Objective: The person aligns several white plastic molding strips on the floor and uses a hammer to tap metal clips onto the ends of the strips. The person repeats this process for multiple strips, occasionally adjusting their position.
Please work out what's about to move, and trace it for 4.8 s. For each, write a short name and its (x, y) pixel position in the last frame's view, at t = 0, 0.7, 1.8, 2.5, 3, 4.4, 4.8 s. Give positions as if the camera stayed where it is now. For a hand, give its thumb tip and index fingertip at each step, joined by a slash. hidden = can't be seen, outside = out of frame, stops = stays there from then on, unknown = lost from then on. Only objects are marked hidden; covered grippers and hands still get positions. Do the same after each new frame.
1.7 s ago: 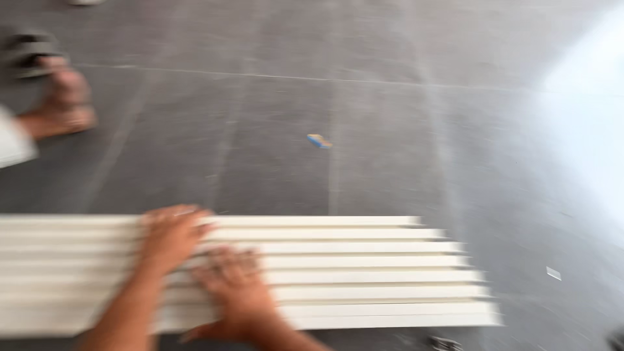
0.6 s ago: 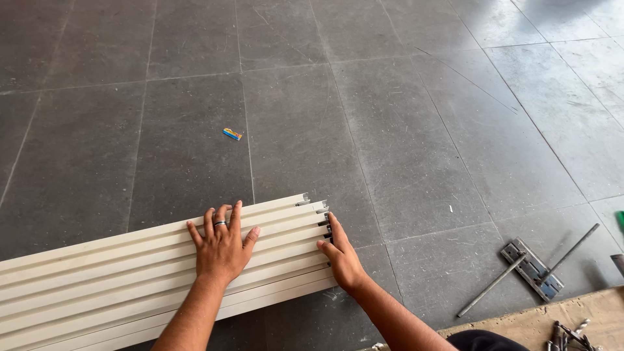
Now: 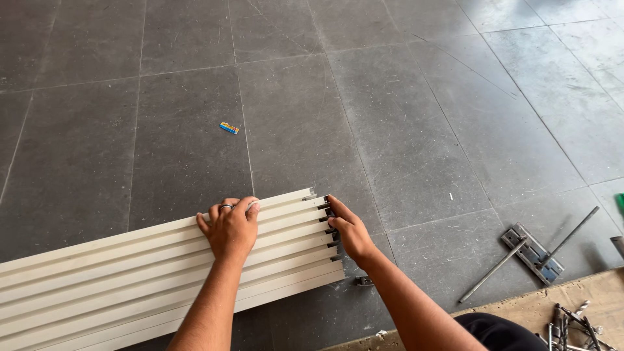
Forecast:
bundle of white molding strips: (171, 279) (158, 267) (152, 274) stops
ball-peen hammer: hidden outside outside outside (398, 244) (408, 229) (408, 229)
small metal clip: (365, 282) (365, 282) (291, 260) (279, 277) (306, 275) (316, 275) (323, 287)
left hand: (257, 208)/(254, 206) (251, 239)/(236, 213) (322, 279)/(305, 265) (290, 292)/(284, 272) (312, 304)/(304, 276) (324, 295)/(314, 273) (329, 308)/(322, 287)
right hand: (332, 219)/(329, 196) (346, 274)/(345, 250) (591, 270)/(615, 258) outside (408, 247)/(390, 239) (343, 303)/(340, 284) (339, 299)/(339, 290)

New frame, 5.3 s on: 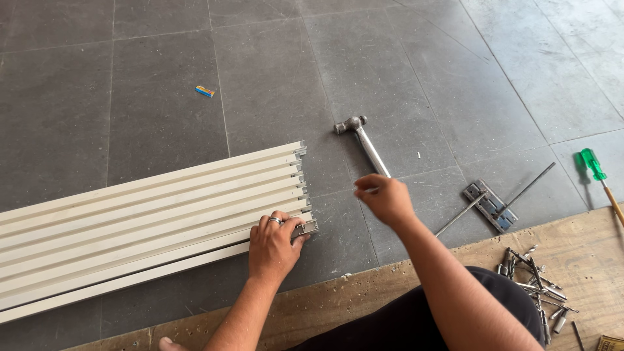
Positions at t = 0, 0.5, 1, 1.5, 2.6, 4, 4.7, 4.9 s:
ball-peen hammer: (376, 164) (377, 164) (377, 163) (376, 163) (359, 165) (371, 219) (366, 196) (367, 196)
small metal clip: (306, 228) (308, 230) (308, 229) (309, 229) (308, 226) (299, 228) (296, 217) (295, 216)
left hand: (306, 241)/(299, 226) (310, 240)/(302, 227) (312, 239)/(302, 226) (311, 240)/(302, 227) (311, 237)/(302, 224) (310, 236)/(296, 224) (294, 225)/(286, 213) (294, 225)/(286, 213)
right hand: (357, 194)/(357, 187) (378, 183)/(389, 163) (375, 187)/(389, 166) (375, 188)/(388, 166) (346, 181)/(359, 186) (349, 226)/(351, 214) (350, 194)/(350, 183) (352, 194)/(353, 185)

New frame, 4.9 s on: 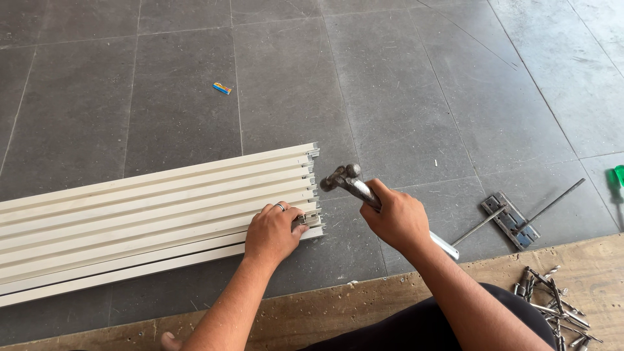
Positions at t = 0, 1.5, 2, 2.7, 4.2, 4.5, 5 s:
ball-peen hammer: (385, 207) (362, 238) (362, 238) (362, 238) (384, 218) stops
right hand: (369, 203)/(370, 193) (341, 241)/(334, 225) (339, 247)/(333, 228) (342, 246)/(331, 231) (364, 214)/(357, 198) stops

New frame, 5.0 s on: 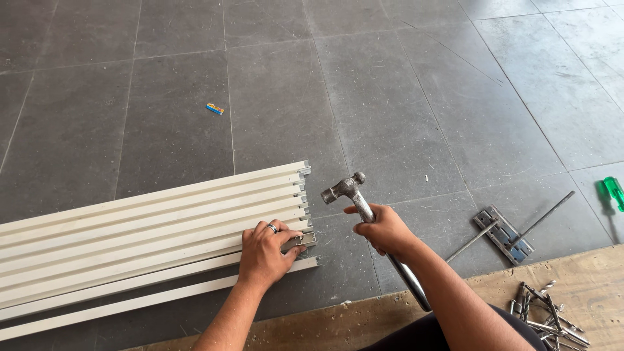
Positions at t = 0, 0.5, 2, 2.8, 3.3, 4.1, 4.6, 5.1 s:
ball-peen hammer: (379, 235) (378, 233) (376, 233) (377, 234) (374, 232) (376, 236) (379, 238) (378, 222)
right hand: (357, 231)/(351, 214) (356, 230)/(349, 213) (356, 231)/(348, 214) (356, 232)/(348, 214) (358, 235)/(347, 221) (357, 234)/(343, 218) (343, 244)/(356, 228) (349, 222)/(361, 212)

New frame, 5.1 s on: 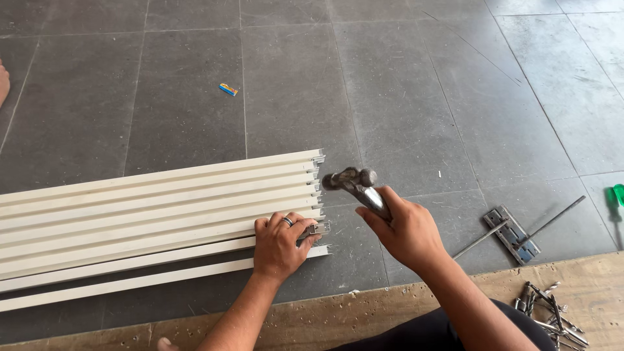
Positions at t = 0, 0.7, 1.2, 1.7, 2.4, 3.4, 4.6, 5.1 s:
ball-peen hammer: (392, 216) (393, 216) (393, 216) (391, 217) (390, 217) (389, 217) (399, 222) (397, 232)
small metal clip: (316, 229) (327, 231) (307, 218) (307, 216) (309, 217) (310, 217) (308, 203) (319, 203)
left hand: (320, 239)/(312, 224) (325, 236)/(314, 220) (302, 226)/(292, 213) (309, 228)/(301, 214) (310, 228)/(302, 214) (312, 228)/(305, 214) (311, 212)/(302, 201) (312, 205)/(323, 212)
right hand: (362, 215)/(375, 205) (360, 211)/(374, 202) (359, 211)/(373, 206) (355, 213)/(371, 209) (356, 212)/(371, 209) (354, 213)/(370, 210) (367, 205)/(380, 199) (339, 215)/(339, 207)

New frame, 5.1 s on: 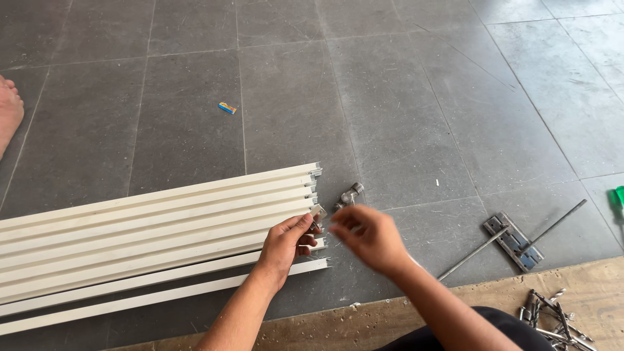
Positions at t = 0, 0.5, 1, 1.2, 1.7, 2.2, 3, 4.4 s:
small metal clip: (316, 214) (326, 225) (328, 228) (304, 217) (296, 216) (316, 229) (313, 235) (305, 218)
thin metal pin: hidden (331, 227) (331, 241) (331, 246) (331, 235) (332, 222) (316, 229) hidden
left hand: (308, 217)/(320, 224) (318, 221)/(327, 227) (314, 221)/(325, 231) (291, 215)/(305, 216) (296, 224)/(295, 213) (318, 238)/(312, 224) (322, 243)/(313, 230) (303, 228)/(298, 216)
right hand: (335, 226)/(335, 218) (343, 214)/(325, 216) (332, 233)/(328, 231) (342, 228)/(340, 221) (332, 249)/(335, 243) (340, 216)/(338, 205) (321, 229)/(320, 222) (359, 217)/(361, 205)

